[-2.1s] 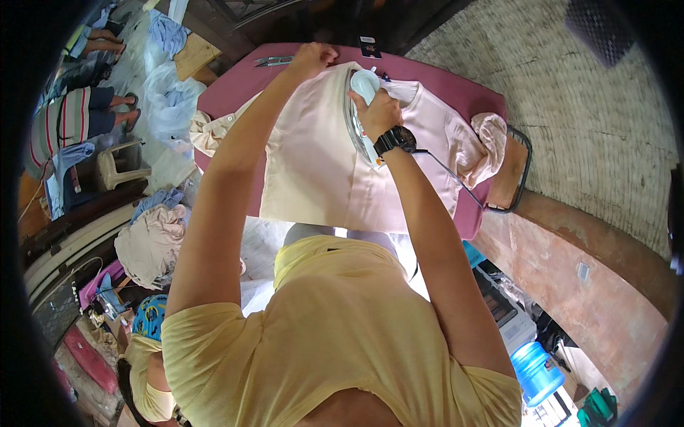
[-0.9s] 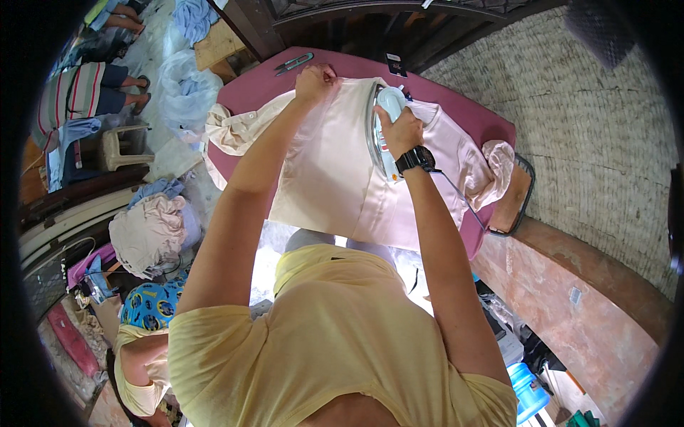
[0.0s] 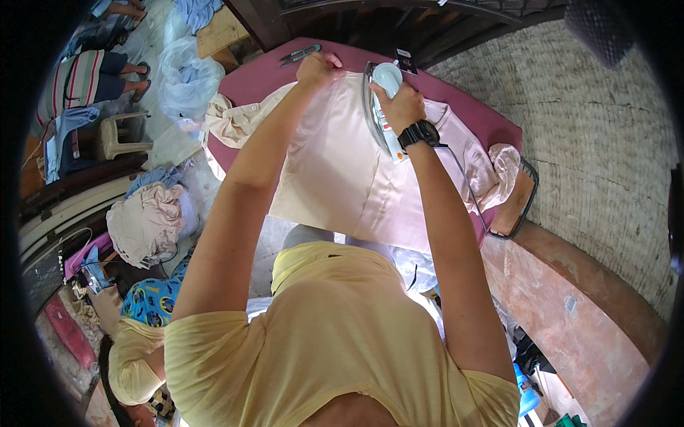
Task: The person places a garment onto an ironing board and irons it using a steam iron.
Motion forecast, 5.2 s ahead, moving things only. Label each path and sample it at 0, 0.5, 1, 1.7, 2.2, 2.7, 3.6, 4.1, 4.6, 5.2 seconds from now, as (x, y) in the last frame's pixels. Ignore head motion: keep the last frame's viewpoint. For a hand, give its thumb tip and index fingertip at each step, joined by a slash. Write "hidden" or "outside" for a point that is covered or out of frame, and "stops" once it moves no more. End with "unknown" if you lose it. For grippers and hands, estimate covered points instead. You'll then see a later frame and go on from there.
light blue and white steam iron: (386, 109) (391, 114) (389, 114) (362, 89) (355, 95) (351, 93) (325, 158) (298, 200) (290, 207) (295, 199)
left hand: (343, 71)/(339, 67) (344, 72)/(340, 69) (342, 71)/(348, 69) (329, 79)/(322, 74) (322, 77)/(321, 73) (321, 74)/(320, 71) (277, 135)/(267, 147) (277, 120)/(263, 120) (287, 121)/(273, 121) (285, 121)/(270, 120)
right hand: (371, 87)/(395, 94) (374, 92)/(402, 99) (371, 92)/(399, 99) (346, 66)/(369, 71) (339, 71)/(361, 81) (338, 64)/(363, 74) (320, 131)/(319, 149) (281, 194)/(289, 214) (285, 189)/(290, 204) (293, 182)/(295, 195)

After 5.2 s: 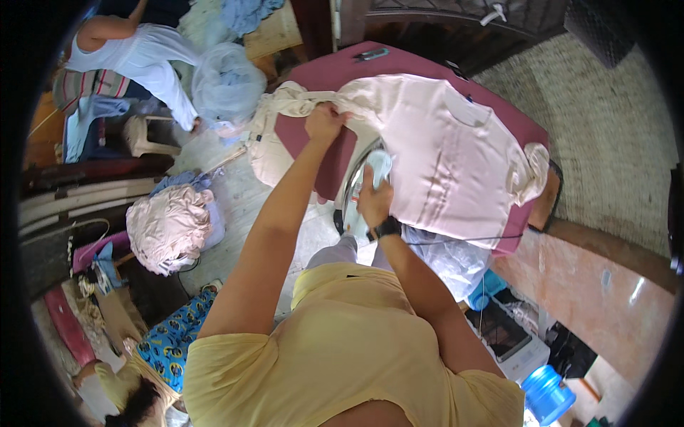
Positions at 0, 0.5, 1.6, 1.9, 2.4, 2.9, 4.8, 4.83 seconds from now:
light blue and white steam iron: (364, 187) (394, 132) (480, 166) (480, 189) (481, 170) (500, 166) (502, 130) (502, 128)
pale pink satin blouse: (438, 158) (441, 161) (445, 164) (445, 164) (429, 164) (434, 164) (443, 171) (443, 171)
left hand: (351, 116)/(336, 114) (349, 116)/(333, 115) (457, 137)/(460, 122) (481, 123)/(486, 117) (486, 120)/(480, 111) (485, 119)/(480, 112) (453, 108)/(464, 104) (455, 106)/(464, 102)
right hand: (366, 168)/(364, 184) (394, 103)/(389, 125) (476, 153)/(480, 162) (470, 188)/(481, 195) (476, 162)/(483, 177) (503, 146)/(503, 167) (498, 127)/(506, 123) (497, 126)/(505, 122)

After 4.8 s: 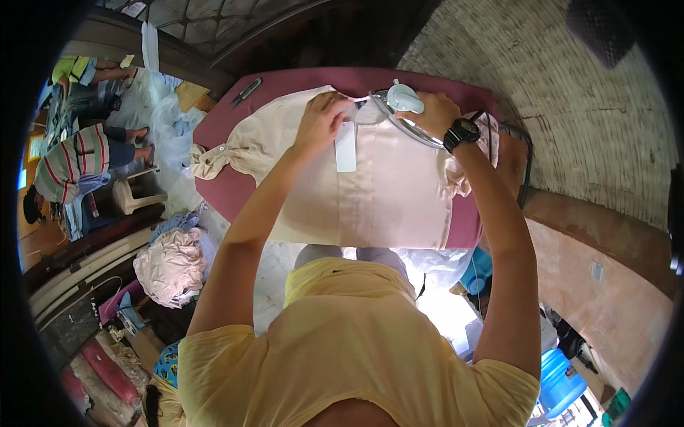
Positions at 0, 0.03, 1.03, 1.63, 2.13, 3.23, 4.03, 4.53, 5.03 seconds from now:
light blue and white steam iron: (410, 112) (410, 109) (403, 106) (399, 105) (406, 100) (371, 88) (412, 103) (396, 174) (413, 152)
navy hang tag with white back: (345, 147) (346, 146) (324, 130) (335, 133) (345, 146) stops
left hand: (338, 112)/(349, 102) (343, 107)/(351, 99) (327, 105)/(339, 98) (335, 114)/(341, 119) (315, 88)/(304, 82) (313, 82)/(313, 82) (319, 74)/(313, 77) (401, 100)/(393, 91) (396, 98)/(390, 90)
right hand: (399, 113)/(416, 100) (399, 111)/(416, 99) (394, 101)/(406, 92) (391, 102)/(402, 91) (384, 100)/(397, 83) (358, 93)/(370, 75) (385, 90)/(405, 91) (391, 163)/(403, 164) (415, 141)/(417, 150)

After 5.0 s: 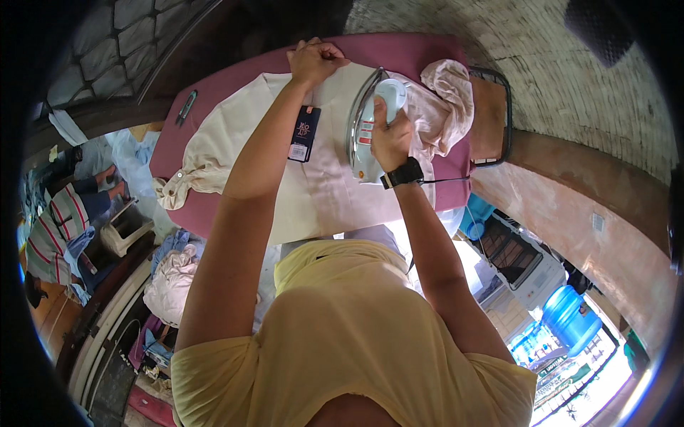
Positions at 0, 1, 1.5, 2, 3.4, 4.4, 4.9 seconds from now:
light blue and white steam iron: (377, 123) (386, 171) (303, 201) (257, 161) (350, 212) (329, 177) (330, 218)
pale pink satin blouse: (326, 160) (325, 165) (308, 174) (308, 174) (308, 174) (308, 174) (304, 169)
navy hang tag with white back: (303, 133) (303, 133) (303, 133) (303, 133) (310, 130) (285, 121) (282, 125)
left hand: (347, 65)/(339, 59) (329, 66)/(321, 52) (200, 142)/(191, 135) (214, 138)/(212, 129) (305, 161)/(310, 140) (274, 132)/(266, 115) (249, 209)/(229, 204)
right hand: (377, 111)/(382, 118) (377, 185)/(394, 169) (284, 194)/(302, 189) (236, 149)/(258, 147) (340, 211)/(356, 201) (315, 189)/(341, 172) (321, 246)/(342, 218)

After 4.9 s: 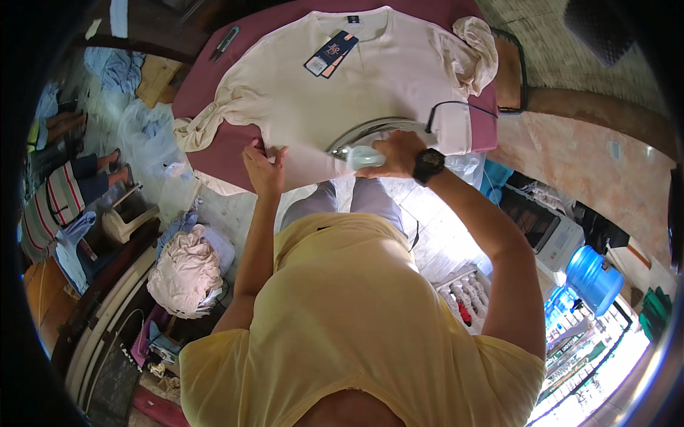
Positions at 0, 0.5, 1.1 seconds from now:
light blue and white steam iron: (376, 148) (372, 158) (306, 174)
left hand: (282, 148)/(261, 142) (280, 165)/(265, 157) (237, 91)/(234, 97)
right hand: (368, 176)/(387, 151) (363, 188)/(378, 163) (288, 190)/(305, 177)

